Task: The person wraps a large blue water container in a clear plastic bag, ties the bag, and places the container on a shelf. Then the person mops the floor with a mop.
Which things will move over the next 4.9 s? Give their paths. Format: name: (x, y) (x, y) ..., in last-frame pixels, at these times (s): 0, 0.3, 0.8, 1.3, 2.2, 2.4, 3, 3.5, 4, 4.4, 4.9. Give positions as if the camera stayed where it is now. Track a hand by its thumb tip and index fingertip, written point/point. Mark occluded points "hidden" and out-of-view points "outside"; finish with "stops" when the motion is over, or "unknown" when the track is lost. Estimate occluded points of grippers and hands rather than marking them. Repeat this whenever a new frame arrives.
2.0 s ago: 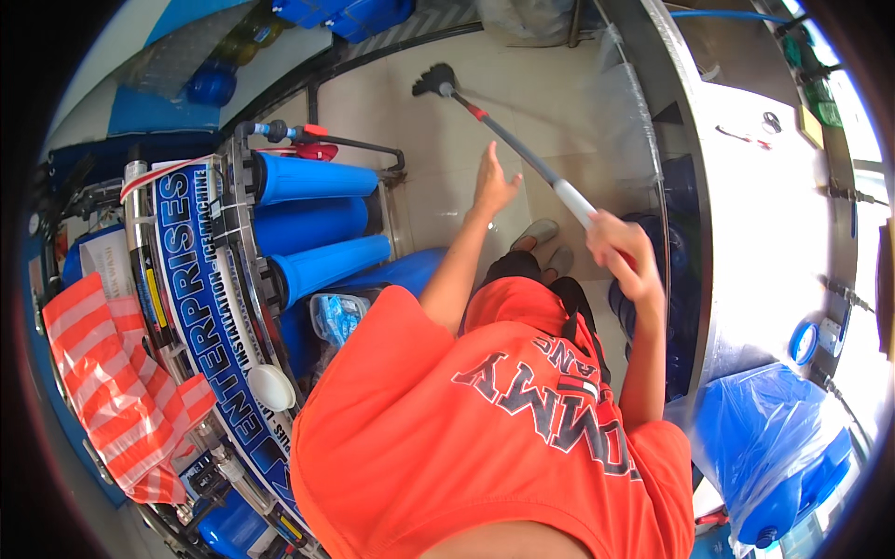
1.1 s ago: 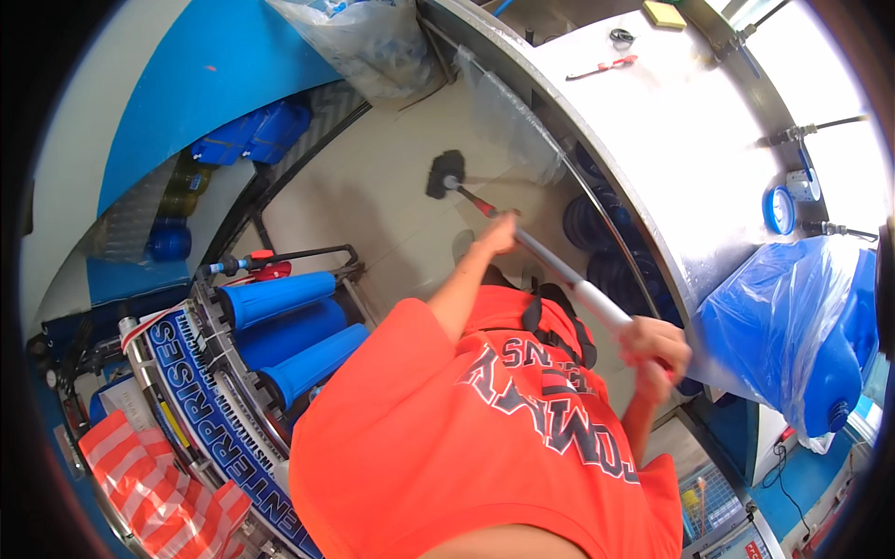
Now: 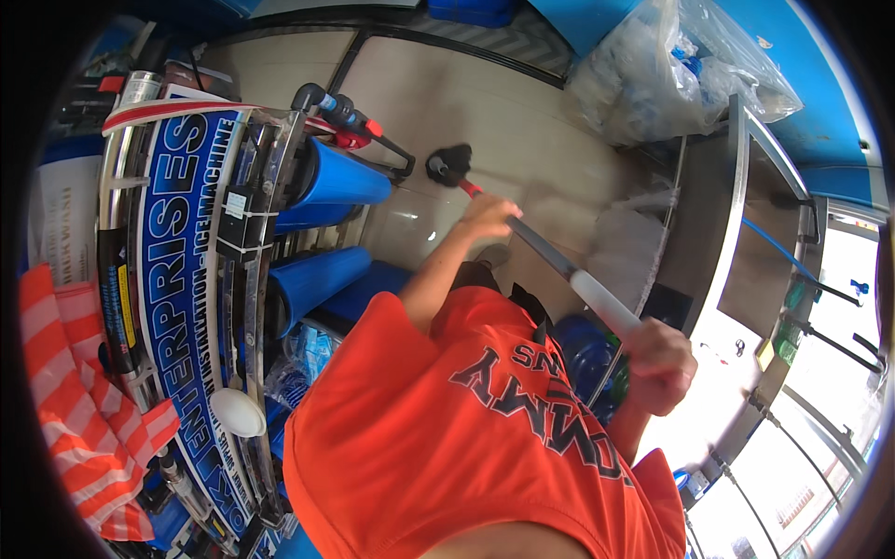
mop with grey and red handle: (520, 228) (459, 148) (523, 186) (551, 441) (539, 417) (551, 409) (480, 528) (479, 540) outside outside (447, 556)
left hand: (510, 223)/(514, 219) (465, 160)/(439, 128) (506, 191)/(511, 150) (519, 434)/(524, 436) (515, 374)/(514, 369) (531, 357)/(530, 355) (462, 466)/(465, 460) (462, 502)/(468, 498) (463, 522)/(464, 523) (435, 535)/(439, 532) (453, 510)/(459, 506)
right hand: (672, 370)/(641, 370) (522, 234)/(516, 247) (633, 307)/(609, 320) outside outside/(483, 550) (510, 548)/(514, 530) outside outside outside outside outside

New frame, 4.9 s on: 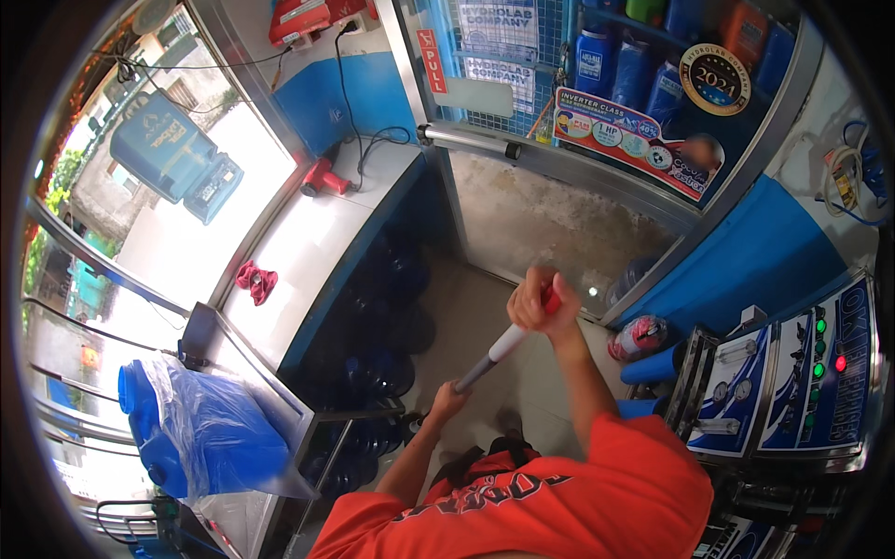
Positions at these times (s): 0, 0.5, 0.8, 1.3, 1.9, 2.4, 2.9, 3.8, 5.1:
mop with grey and red handle: (467, 380) (433, 430) (399, 476) (428, 469) (544, 369) (533, 311) (478, 352) (472, 378) (454, 416)
left hand: (471, 390)/(465, 387) (443, 434)/(436, 437) (414, 476)/(410, 478) (451, 461)/(446, 456) (561, 361)/(559, 359) (542, 315)/(539, 315) (496, 348)/(492, 344) (500, 373)/(498, 367) (491, 409)/(490, 408)
right hand: (559, 268)/(541, 304) (434, 348)/(441, 378) (386, 433)/(387, 449) (469, 410)/(462, 430) (620, 455)/(619, 439) (636, 173)/(620, 174) (531, 214)/(532, 231) (540, 223)/(523, 241) (565, 354)/(524, 372)

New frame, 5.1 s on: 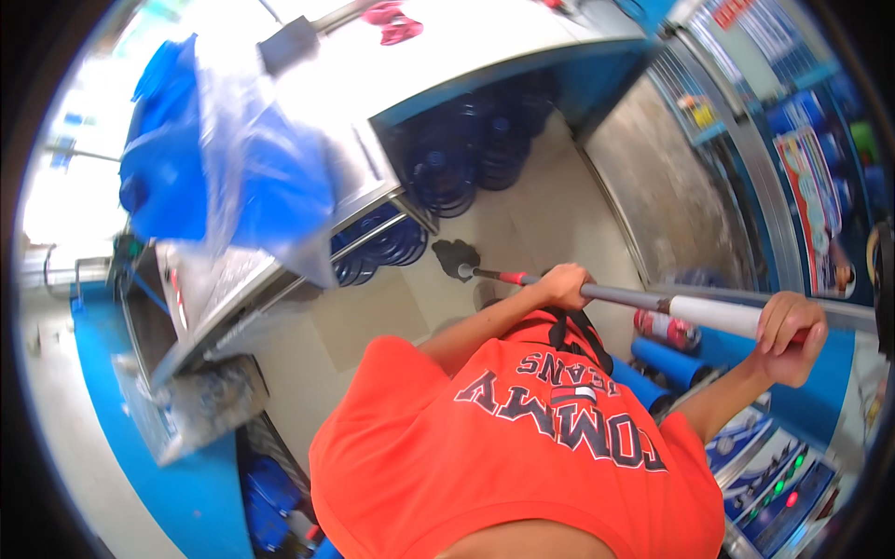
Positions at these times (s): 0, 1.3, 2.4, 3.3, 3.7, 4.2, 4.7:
mop with grey and red handle: (593, 291) (678, 252) (639, 375) (662, 341) (683, 356) (666, 270) (705, 357)
left hand: (583, 298)/(581, 297) (644, 262)/(639, 261) (598, 361)/(593, 351) (607, 349)/(608, 343) (634, 359)/(633, 353) (617, 253)/(625, 249) (655, 346)/(652, 336)
right hand: (821, 340)/(791, 327) (811, 341)/(791, 313) (718, 494)/(722, 484) (766, 449)/(747, 416) (769, 474)/(765, 453) (748, 360)/(731, 349) (760, 456)/(767, 434)

